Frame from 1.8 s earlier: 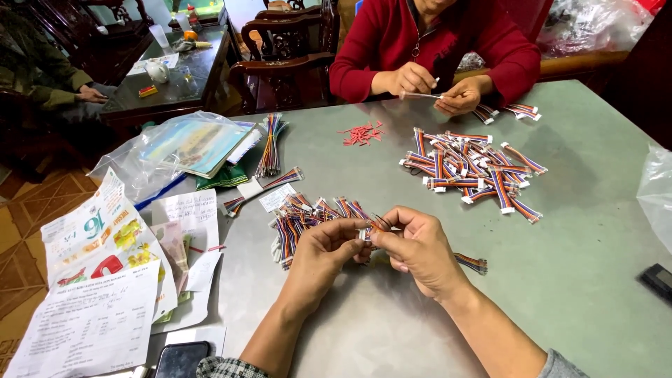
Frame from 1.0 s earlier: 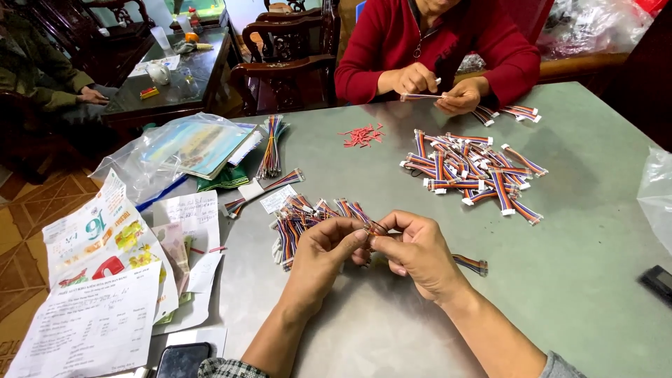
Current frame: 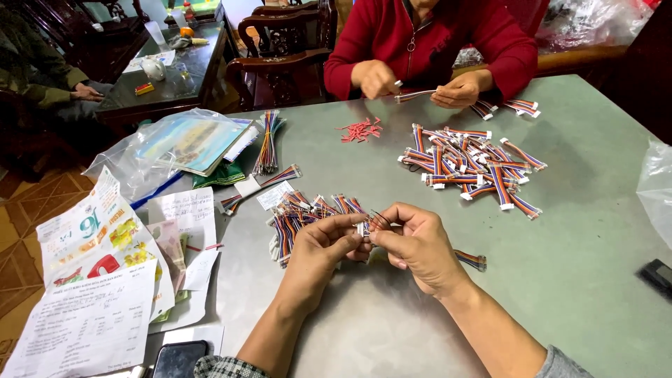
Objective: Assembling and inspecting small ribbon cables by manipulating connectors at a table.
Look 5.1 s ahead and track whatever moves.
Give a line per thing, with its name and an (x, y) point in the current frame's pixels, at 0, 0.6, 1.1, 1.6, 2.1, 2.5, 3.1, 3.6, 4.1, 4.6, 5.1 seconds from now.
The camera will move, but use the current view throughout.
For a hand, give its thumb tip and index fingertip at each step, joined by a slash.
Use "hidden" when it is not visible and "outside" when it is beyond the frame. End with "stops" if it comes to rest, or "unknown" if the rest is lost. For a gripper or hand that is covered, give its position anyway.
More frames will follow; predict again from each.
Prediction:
left hand: (361, 235)/(366, 217) (363, 229)/(365, 233) (361, 233)/(367, 220) (360, 234)/(365, 221) (360, 234)/(367, 222) (361, 230)/(366, 228) (361, 232)/(368, 223) (359, 234)/(367, 226) (362, 227)/(366, 234) (361, 233)/(371, 226) (362, 233)/(372, 223)

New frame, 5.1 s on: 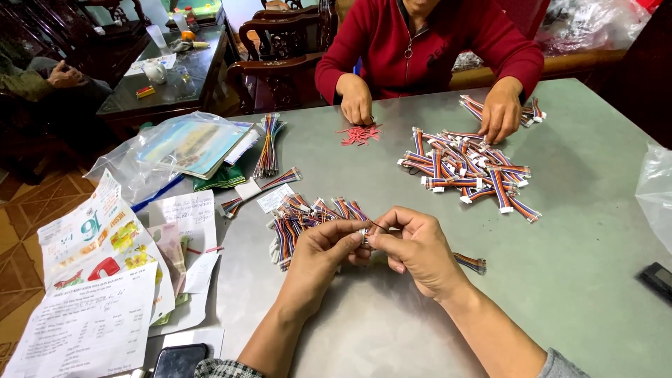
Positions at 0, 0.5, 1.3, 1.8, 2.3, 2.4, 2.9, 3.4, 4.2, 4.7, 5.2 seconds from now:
multicolored ribbon cable with white connectors: (372, 233) (371, 235) (369, 237) (368, 237) (438, 252) (436, 254) (466, 263) stops
left hand: (362, 236)/(372, 226) (362, 236)/(369, 229) (362, 237)/(370, 227) (359, 235)/(368, 227) (318, 214)/(322, 202) (311, 218)/(317, 207) (336, 234)/(338, 225) (343, 227)/(351, 213) (363, 233)/(363, 248) (361, 233)/(361, 247) (358, 231)/(358, 243)
right hand: (369, 237)/(375, 239) (370, 232)/(376, 235) (374, 236)/(380, 240) (369, 230)/(373, 239) (414, 237)/(414, 230) (419, 240)/(418, 234) (367, 224)/(372, 222) (370, 216)/(369, 221) (362, 233)/(366, 238) stops

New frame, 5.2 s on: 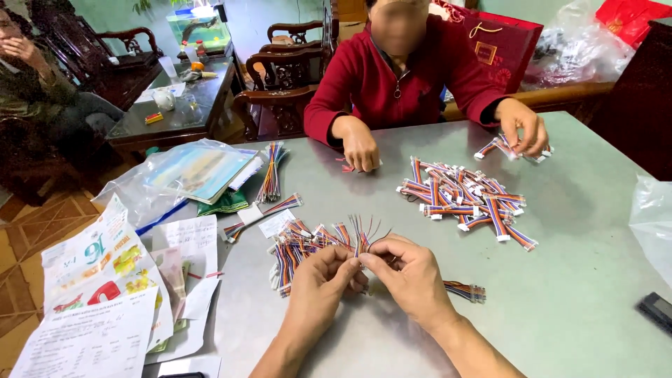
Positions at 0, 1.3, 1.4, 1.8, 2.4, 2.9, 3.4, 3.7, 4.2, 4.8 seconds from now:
multicolored ribbon cable with loose wire ends: (362, 244) (372, 253) (374, 256) (376, 259) (372, 263) (378, 263) (378, 248) (382, 247) (389, 246) (379, 252)
left hand: (359, 258)/(359, 269) (362, 267)/(354, 283) (366, 269)/(358, 284) (371, 274)/(365, 288) (340, 252)/(329, 279) (352, 297)/(337, 291) (359, 263)/(349, 267) (356, 261)/(355, 251) (353, 256)/(354, 254) (349, 256)/(354, 243)
right hand: (363, 257)/(364, 264) (364, 251)/(367, 258) (366, 251)/(367, 257) (379, 239)/(387, 250) (368, 247)/(373, 258) (370, 250)/(373, 252) (375, 253)/(373, 252) (376, 256)/(378, 254) (366, 256)/(372, 255) (362, 257)/(361, 257)

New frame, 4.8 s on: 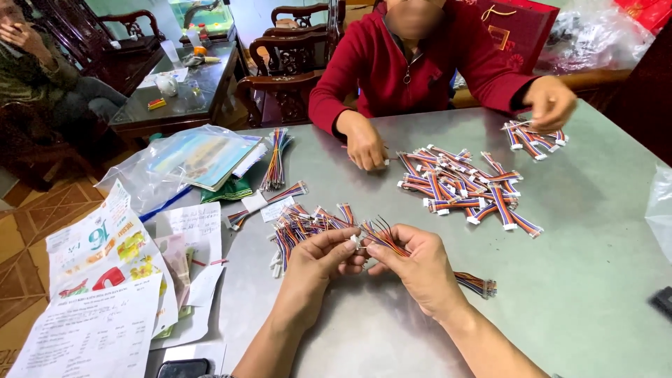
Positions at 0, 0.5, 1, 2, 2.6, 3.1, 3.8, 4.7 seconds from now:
left hand: (354, 245)/(359, 232) (355, 245)/(360, 232) (357, 246)/(360, 247) (361, 245)/(363, 253) (361, 250)/(368, 236) (361, 253)/(368, 238) (358, 243)/(363, 248) (362, 253)/(370, 237)
right hand: (368, 246)/(366, 245) (368, 247)/(367, 246) (367, 252)/(370, 256) (368, 249)/(374, 249) (373, 250)/(374, 251) (369, 248)/(381, 255) (369, 251)/(375, 257) (376, 251)/(381, 252)

